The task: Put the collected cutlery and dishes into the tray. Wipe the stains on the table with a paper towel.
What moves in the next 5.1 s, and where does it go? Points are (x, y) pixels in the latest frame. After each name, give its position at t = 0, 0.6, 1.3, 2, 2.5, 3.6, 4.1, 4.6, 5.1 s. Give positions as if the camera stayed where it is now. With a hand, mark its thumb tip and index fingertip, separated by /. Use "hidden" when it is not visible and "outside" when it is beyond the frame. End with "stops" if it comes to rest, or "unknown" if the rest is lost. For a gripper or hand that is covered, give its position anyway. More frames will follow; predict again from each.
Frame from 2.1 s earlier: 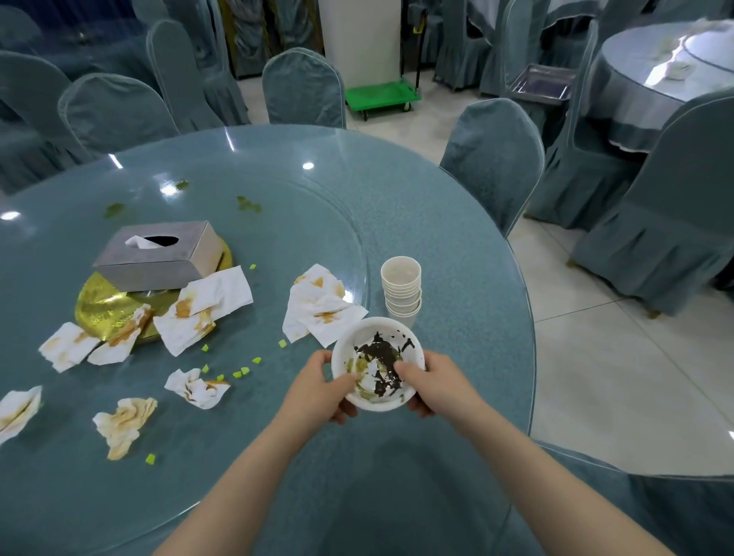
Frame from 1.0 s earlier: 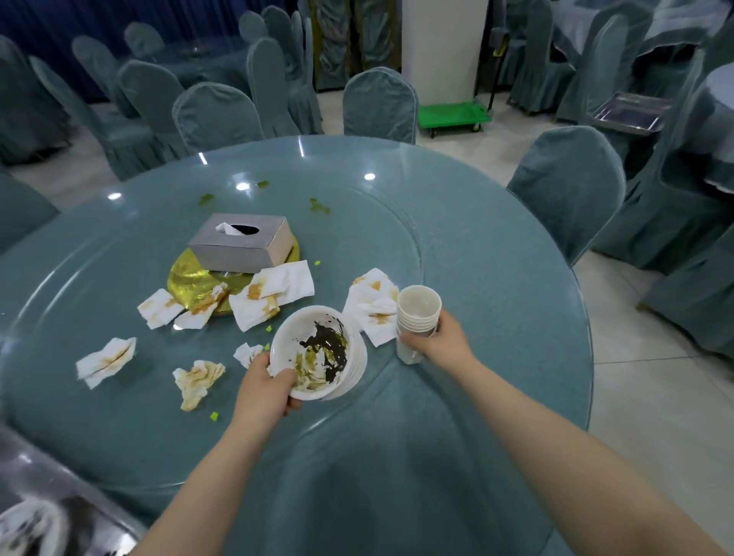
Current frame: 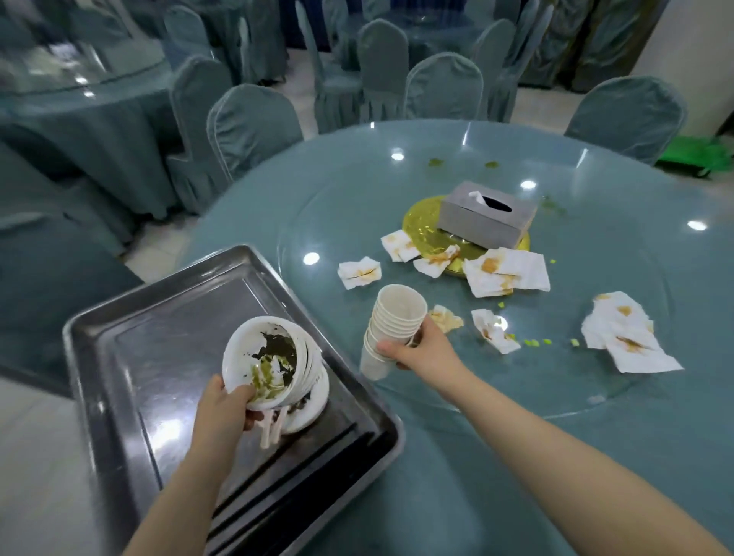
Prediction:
stack of dirty white bowls: (268, 362) (173, 373) (228, 346) stops
stack of white cups: (392, 329) (280, 296) (269, 311) (271, 320) stops
large sauce-stained napkin: (506, 272) (506, 272) (506, 272) (506, 272) (506, 272) (495, 275) (492, 282) (499, 315) (514, 311)
left hand: (250, 388)/(248, 379) (159, 402)/(162, 394) (213, 362)/(205, 358) (201, 362)/(207, 352) (301, 357)/(312, 349) (433, 339)/(394, 321) (430, 353)/(396, 319) (441, 380)/(412, 335) (444, 375)/(427, 339)
right hand: (376, 345)/(394, 316) (262, 310)/(286, 287) (254, 319)/(288, 313) (335, 336)/(344, 330) (472, 366)/(473, 356) (499, 261)/(492, 255) (493, 282)/(487, 275) (504, 316)/(492, 307) (530, 316)/(519, 307)

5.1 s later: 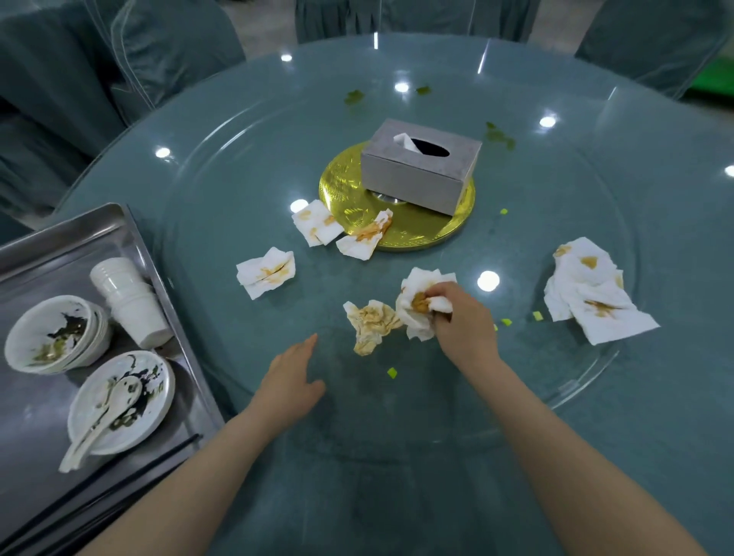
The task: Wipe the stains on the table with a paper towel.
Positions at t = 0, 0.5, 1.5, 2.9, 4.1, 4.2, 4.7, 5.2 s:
large sauce-stained napkin: (422, 300) (371, 318) (361, 237) (249, 232) (270, 292) (275, 312) (301, 380) (392, 333)
narrow sauce-streaked napkin: (365, 236) (365, 236) (341, 245) hidden hidden hidden hidden hidden
left hand: (319, 379)/(312, 331) (286, 356)/(290, 320) (296, 330)/(235, 277) (244, 281)/(191, 235) (216, 281)/(229, 262) (219, 285)/(232, 260) (249, 359)/(253, 318) (262, 392)/(273, 339)
right hand: (437, 310)/(424, 297) (371, 339)/(366, 310) (365, 250)/(360, 234) (253, 238)/(252, 221) (266, 296)/(267, 284) (268, 317)/(270, 305) (308, 393)/(304, 377) (398, 360)/(395, 337)

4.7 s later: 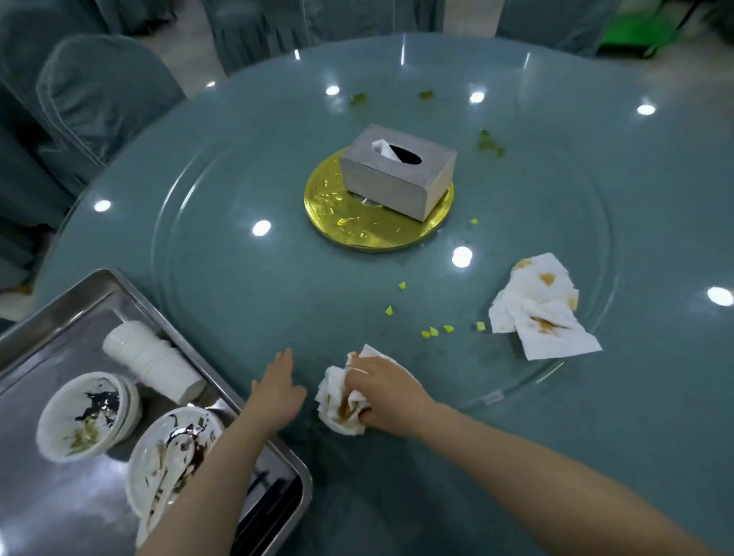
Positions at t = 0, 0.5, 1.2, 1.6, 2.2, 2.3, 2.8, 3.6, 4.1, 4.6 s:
large sauce-stained napkin: (351, 392) (422, 326) (392, 309) (396, 302) (410, 346) (402, 342) (411, 318) (445, 353) (461, 324) (466, 398)
white napkin with orange spots: (537, 284) (537, 284) (537, 284) (537, 284) (537, 284) (537, 284) (537, 284) (449, 334) (430, 329) (431, 389)
white napkin with brown streak: (553, 330) (553, 330) (553, 330) (553, 330) (553, 330) (553, 330) (553, 330) (553, 330) (553, 330) (470, 443)
left hand: (295, 386)/(284, 347) (317, 414)/(310, 361) (295, 413)/(285, 354) (316, 398)/(309, 367) (352, 385)/(318, 351) (346, 386)/(312, 350) (307, 369)/(286, 346) (348, 388)/(318, 347) (345, 392)/(317, 347) (358, 396)/(330, 350)
right hand: (362, 402)/(354, 388) (434, 349)/(426, 329) (396, 319)/(385, 299) (400, 314)/(391, 295) (408, 360)/(403, 331) (405, 356)/(397, 330) (416, 334)/(411, 312) (441, 384)/(445, 340) (462, 341)/(459, 325) (472, 417)/(462, 392)

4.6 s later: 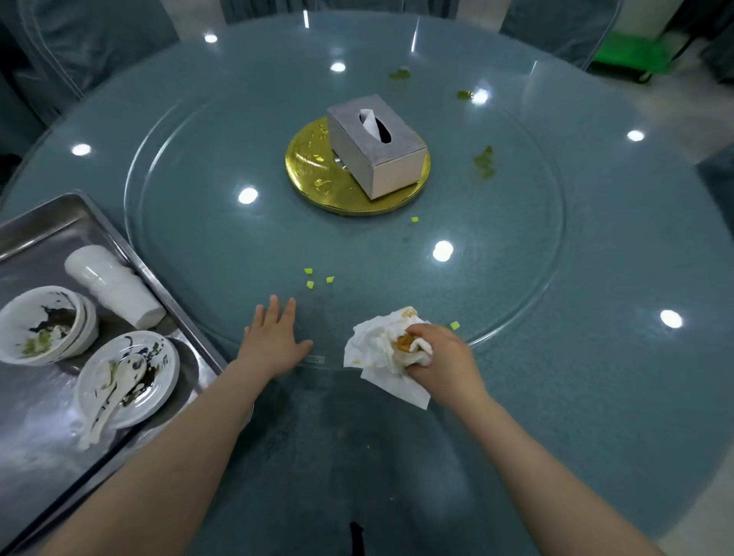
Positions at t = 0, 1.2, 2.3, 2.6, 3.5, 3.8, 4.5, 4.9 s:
large sauce-stained napkin: (404, 345) (300, 279) (420, 283) (500, 287) (475, 310) (459, 319) (256, 366) (68, 412)
white napkin with orange spots: (376, 339) (263, 254) hidden hidden hidden hidden hidden hidden
white napkin with brown streak: (399, 382) (309, 292) (423, 315) (500, 325) (495, 351) (482, 363) (171, 485) outside
left hand: (309, 339)/(288, 296) (310, 351)/(282, 295) (329, 359)/(310, 304) (343, 357)/(322, 306) (329, 353)/(306, 306) (314, 347)/(294, 317) (92, 423)/(94, 395) outside
right hand: (406, 362)/(401, 339) (311, 294)/(301, 258) (424, 288)/(433, 292) (502, 302)/(509, 301) (476, 319)/(484, 319) (462, 327)/(471, 330) (274, 374)/(284, 371) (82, 423)/(100, 409)

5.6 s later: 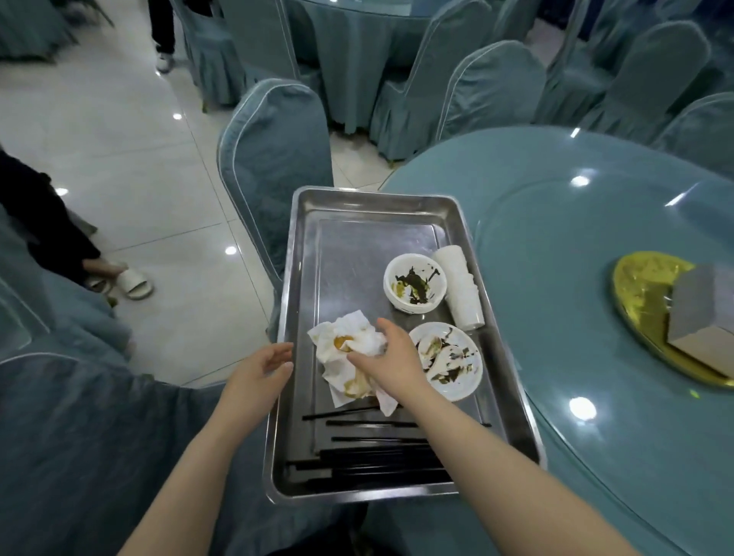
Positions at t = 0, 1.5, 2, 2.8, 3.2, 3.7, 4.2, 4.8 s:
large sauce-stained napkin: (349, 355) (458, 391) hidden hidden hidden hidden hidden hidden
clean white paper towel: outside outside outside outside (710, 293) (713, 271) (696, 256) (614, 280)
grey tissue box: (704, 316) (704, 316) (704, 316) (704, 316) (704, 316) (702, 300) stops
left hand: (289, 364)/(297, 345) (601, 418)/(602, 401) (599, 411)/(580, 359) (574, 336)/(539, 289) (560, 296)/(539, 253) (557, 292)/(540, 249) (560, 296)/(540, 253) (546, 299)/(535, 256)
right hand: (346, 354)/(366, 327) (713, 530)/(704, 502) (692, 498)/(671, 482) outside (727, 291)/outside (717, 260)/(716, 268) (698, 263)/(703, 265) (597, 296)/(598, 301)

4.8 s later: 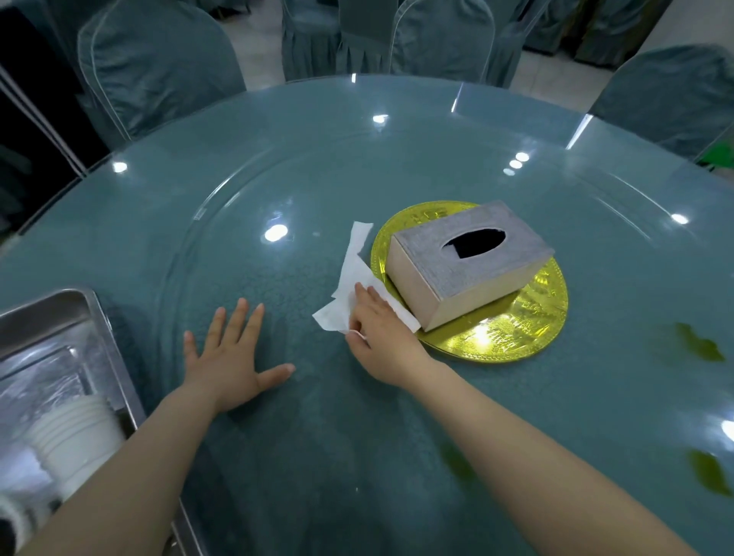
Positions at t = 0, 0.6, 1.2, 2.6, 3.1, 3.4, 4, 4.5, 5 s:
clean white paper towel: (359, 292) (358, 365) (445, 510) outside outside outside (619, 453) (576, 466) (525, 461)
round glass turntable with gold centre: (469, 281) (469, 281) (469, 281) (469, 281) (469, 281) (472, 283) (481, 286) stops
left hand: (292, 367)/(257, 304) (303, 381)/(260, 322) (344, 465)/(288, 391) (387, 511)/(329, 440) (526, 554)/(452, 470) outside/(444, 471) (448, 551)/(393, 455) (417, 528)/(365, 445) (419, 521)/(349, 441)
right hand: (349, 328)/(354, 332) (367, 415)/(351, 377) outside/(438, 522) outside outside outside (609, 448)/(595, 429) (572, 458)/(598, 430) (506, 455)/(512, 416)

